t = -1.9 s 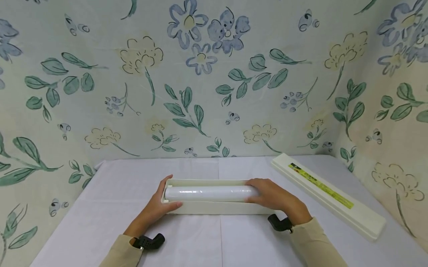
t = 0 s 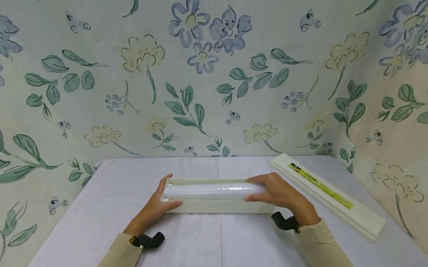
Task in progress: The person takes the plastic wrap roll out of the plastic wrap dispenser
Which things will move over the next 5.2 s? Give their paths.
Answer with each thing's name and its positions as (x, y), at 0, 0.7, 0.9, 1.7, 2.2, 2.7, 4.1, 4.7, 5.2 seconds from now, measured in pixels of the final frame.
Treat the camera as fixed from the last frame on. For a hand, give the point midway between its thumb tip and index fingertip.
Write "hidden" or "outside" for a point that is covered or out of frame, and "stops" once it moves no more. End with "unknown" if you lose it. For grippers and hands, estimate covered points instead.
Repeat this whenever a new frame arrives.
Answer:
white plastic wrap roll: (219, 191) (220, 190) (220, 189) (221, 190) (224, 189) (229, 188) (238, 179) (242, 176) (246, 173)
right hand: (248, 193) (248, 191) (248, 191) (249, 189) (253, 187) (257, 186) (271, 181) (274, 179) (278, 176)

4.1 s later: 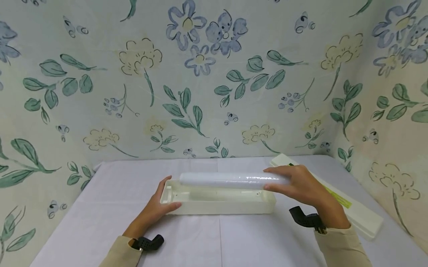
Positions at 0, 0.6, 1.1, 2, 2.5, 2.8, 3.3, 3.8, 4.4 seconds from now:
white plastic wrap roll: (236, 179) (240, 177) (245, 174) (252, 171) (256, 171) (260, 170) (263, 169) (267, 169) (273, 168)
right hand: (268, 181) (272, 179) (275, 176) (282, 173) (286, 173) (289, 172) (292, 172) (295, 172) (300, 170)

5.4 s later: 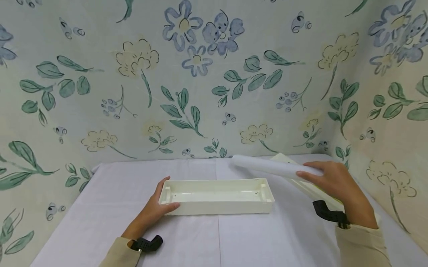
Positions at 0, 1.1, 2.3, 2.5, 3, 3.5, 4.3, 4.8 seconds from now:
white plastic wrap roll: (279, 168) (287, 169) (292, 169) (292, 169) (291, 171) (289, 172) (289, 177) (288, 179)
right hand: (305, 170) (311, 171) (317, 171) (317, 172) (317, 174) (314, 177) (314, 184) (315, 188)

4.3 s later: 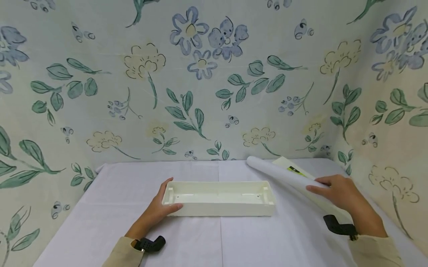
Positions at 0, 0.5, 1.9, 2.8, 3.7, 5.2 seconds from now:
white plastic wrap roll: (291, 178) (290, 180) (288, 184) (288, 185) stops
right hand: (316, 186) (317, 189) (316, 194) (315, 198) (315, 200) (314, 202)

